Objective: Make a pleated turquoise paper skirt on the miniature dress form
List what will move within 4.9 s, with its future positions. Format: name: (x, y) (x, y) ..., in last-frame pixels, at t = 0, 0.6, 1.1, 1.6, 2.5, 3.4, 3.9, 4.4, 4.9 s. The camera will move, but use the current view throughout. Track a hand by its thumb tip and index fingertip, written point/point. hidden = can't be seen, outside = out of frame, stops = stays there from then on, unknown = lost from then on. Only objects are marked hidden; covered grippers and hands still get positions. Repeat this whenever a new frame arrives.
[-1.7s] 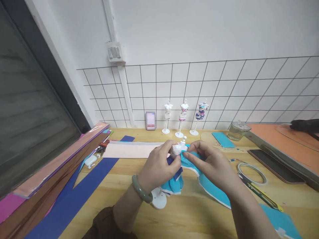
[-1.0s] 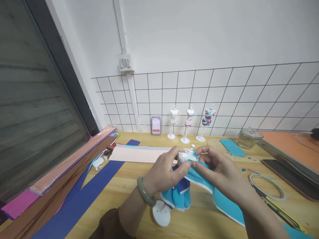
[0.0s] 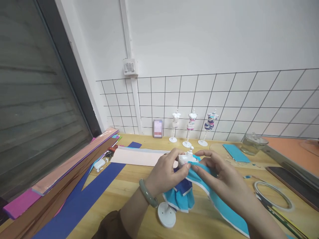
miniature dress form with blue tiered skirt: (181, 190) (179, 185) (179, 185) (181, 186) (182, 188) (172, 186) (169, 188) (176, 189) (177, 189)
long turquoise paper strip with white edge: (219, 200) (216, 195) (217, 200) (217, 200) (219, 203) (232, 194) (212, 197) (217, 201) (205, 184)
left hand: (189, 165)/(187, 159) (186, 162)/(184, 156) (187, 163)/(185, 156) (187, 164)/(185, 156) (192, 167)/(187, 161) (177, 151)/(173, 154) (178, 152)/(175, 153) (185, 162)/(181, 156) (185, 164)/(180, 155)
right hand: (195, 165)/(194, 156) (195, 164)/(195, 157) (194, 167)/(189, 170) (195, 166)/(191, 169) (194, 167)/(195, 172) (184, 176)/(179, 177) (192, 167)/(190, 166) (187, 166)/(192, 174) (188, 167)/(191, 174)

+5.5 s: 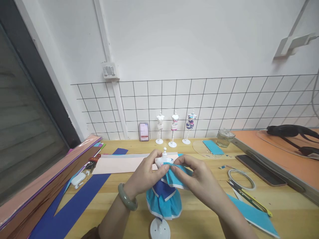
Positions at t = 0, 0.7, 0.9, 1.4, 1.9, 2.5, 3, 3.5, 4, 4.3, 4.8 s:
miniature dress form with blue tiered skirt: (163, 193) (163, 193) (168, 197) (167, 197) (166, 200) (167, 203) (169, 205) (168, 205) (166, 202) (165, 200) (165, 204)
long turquoise paper strip with white edge: (183, 178) (189, 188) (184, 182) (183, 183) (193, 194) (187, 189) (185, 189) (188, 192) (197, 196) (195, 205) (198, 203)
left hand: (168, 165)/(165, 159) (168, 165)/(164, 159) (169, 166)/(166, 156) (169, 167)/(168, 167) (170, 171)/(168, 166) (171, 174)/(169, 169) (171, 177)/(169, 173) (174, 174)/(172, 173) (168, 171)/(169, 169) (166, 170)/(167, 167) (168, 172)/(172, 157)
right hand: (173, 166)/(174, 171) (172, 166)/(173, 171) (173, 165)/(174, 171) (173, 166)/(175, 173) (174, 171)/(176, 177) (175, 174)/(175, 179) (176, 173)/(177, 176) (177, 172)/(181, 174) (179, 170)/(178, 179) (175, 177)/(181, 188) (176, 174)/(179, 183)

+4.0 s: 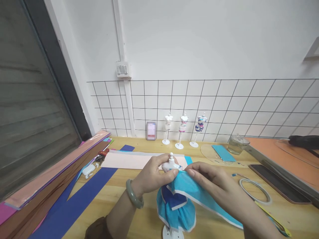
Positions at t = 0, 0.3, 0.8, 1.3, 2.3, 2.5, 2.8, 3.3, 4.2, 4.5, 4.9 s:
miniature dress form with blue tiered skirt: (174, 201) (173, 200) (172, 203) (173, 206) (172, 207) (171, 206) (171, 206) (171, 209) (172, 212) (176, 211) (176, 210)
long turquoise paper strip with white edge: (207, 200) (204, 209) (208, 208) (203, 201) (199, 200) (197, 199) (198, 201) (199, 208) (190, 216) (196, 207) (195, 208)
left hand: (177, 171)/(177, 169) (175, 170)/(176, 167) (176, 172)/(181, 158) (182, 178)/(180, 170) (182, 179)/(181, 173) (179, 178)/(180, 171) (176, 176)/(179, 167) (176, 178)/(179, 157) (166, 177)/(172, 153) (167, 176)/(171, 155) (170, 176)/(175, 154)
right hand: (189, 171)/(187, 180) (185, 178)/(190, 190) (185, 175)/(187, 185) (186, 178)/(185, 187) (183, 176)/(187, 185) (183, 176)/(186, 184) (183, 177)/(183, 185) (181, 182)/(182, 193) (180, 194)/(185, 210) (186, 185)/(192, 202) (180, 182)/(177, 186)

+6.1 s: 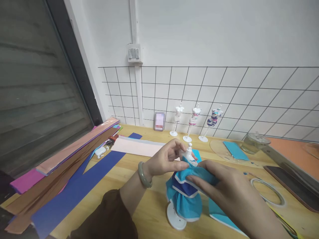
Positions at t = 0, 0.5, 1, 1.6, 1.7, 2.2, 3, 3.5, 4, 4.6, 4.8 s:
miniature dress form with blue tiered skirt: (183, 191) (183, 191) (182, 193) (173, 181) (175, 182) (170, 183) (170, 184) (170, 182) stops
long turquoise paper strip with white edge: (207, 177) (209, 179) (208, 195) (201, 183) (201, 181) (194, 203) (182, 161) (181, 158) (182, 158) (178, 156) (179, 156)
left hand: (190, 168)/(184, 153) (192, 177)/(186, 154) (189, 168)/(187, 154) (186, 152)/(179, 138) (187, 152)/(180, 139) (180, 147)/(178, 141) (182, 150)/(177, 145) (178, 147)/(175, 142) stops
right hand: (190, 177)/(197, 179) (193, 179)/(196, 179) (199, 177)/(200, 181) (192, 174)/(186, 162) (191, 172)/(183, 164) (186, 175)/(178, 172) (182, 178)/(172, 172) (186, 177)/(176, 172) (186, 175)/(176, 168) (182, 172)/(175, 164) (185, 170)/(177, 165)

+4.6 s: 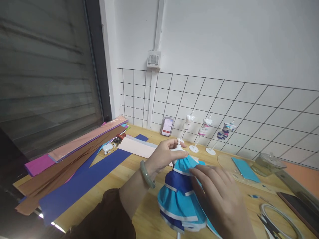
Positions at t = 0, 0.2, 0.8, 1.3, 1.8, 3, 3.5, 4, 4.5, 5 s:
miniature dress form with blue tiered skirt: (179, 187) (180, 188) (179, 189) (177, 188) (174, 187) (195, 198) (204, 189) (202, 187) (206, 187) (207, 187)
long turquoise paper strip with white edge: (192, 165) (193, 165) (196, 166) (195, 165) (194, 164) (221, 197) (227, 200) (225, 200) (223, 201) (220, 201)
left hand: (189, 154)/(187, 149) (190, 154)/(187, 149) (191, 155)/(187, 150) (190, 154)/(186, 149) (191, 156)/(188, 149) (202, 156)/(193, 136) (208, 171)/(201, 171) (207, 175)/(203, 176) (206, 173)/(212, 174) (204, 175)/(210, 174)
right hand: (196, 181)/(189, 172) (199, 180)/(191, 173) (197, 184)/(188, 174) (199, 187)/(188, 176) (192, 186)/(182, 177) (205, 172)/(203, 163) (220, 166)/(219, 159) (217, 164)/(216, 160) (219, 161)/(219, 158) (218, 161)/(218, 158)

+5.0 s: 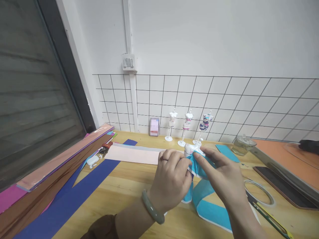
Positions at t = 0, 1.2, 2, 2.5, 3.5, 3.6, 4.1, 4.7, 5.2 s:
miniature dress form with blue tiered skirt: (189, 181) (192, 181) (181, 186) (178, 185) (167, 180) stops
long turquoise paper strip with white edge: (201, 191) (205, 190) (200, 192) (199, 193) (188, 174) (187, 174) (182, 158) (185, 165) (184, 165)
left hand: (185, 169)/(191, 167) (186, 169)/(195, 174) (190, 165)/(183, 146) (187, 161)/(182, 153) (171, 145)/(165, 153) stops
right hand: (196, 153)/(197, 150) (199, 153)/(201, 150) (190, 157)/(192, 151) (187, 157)/(185, 153) (180, 169)/(177, 160) (180, 168)/(177, 161) (181, 168)/(176, 165) stops

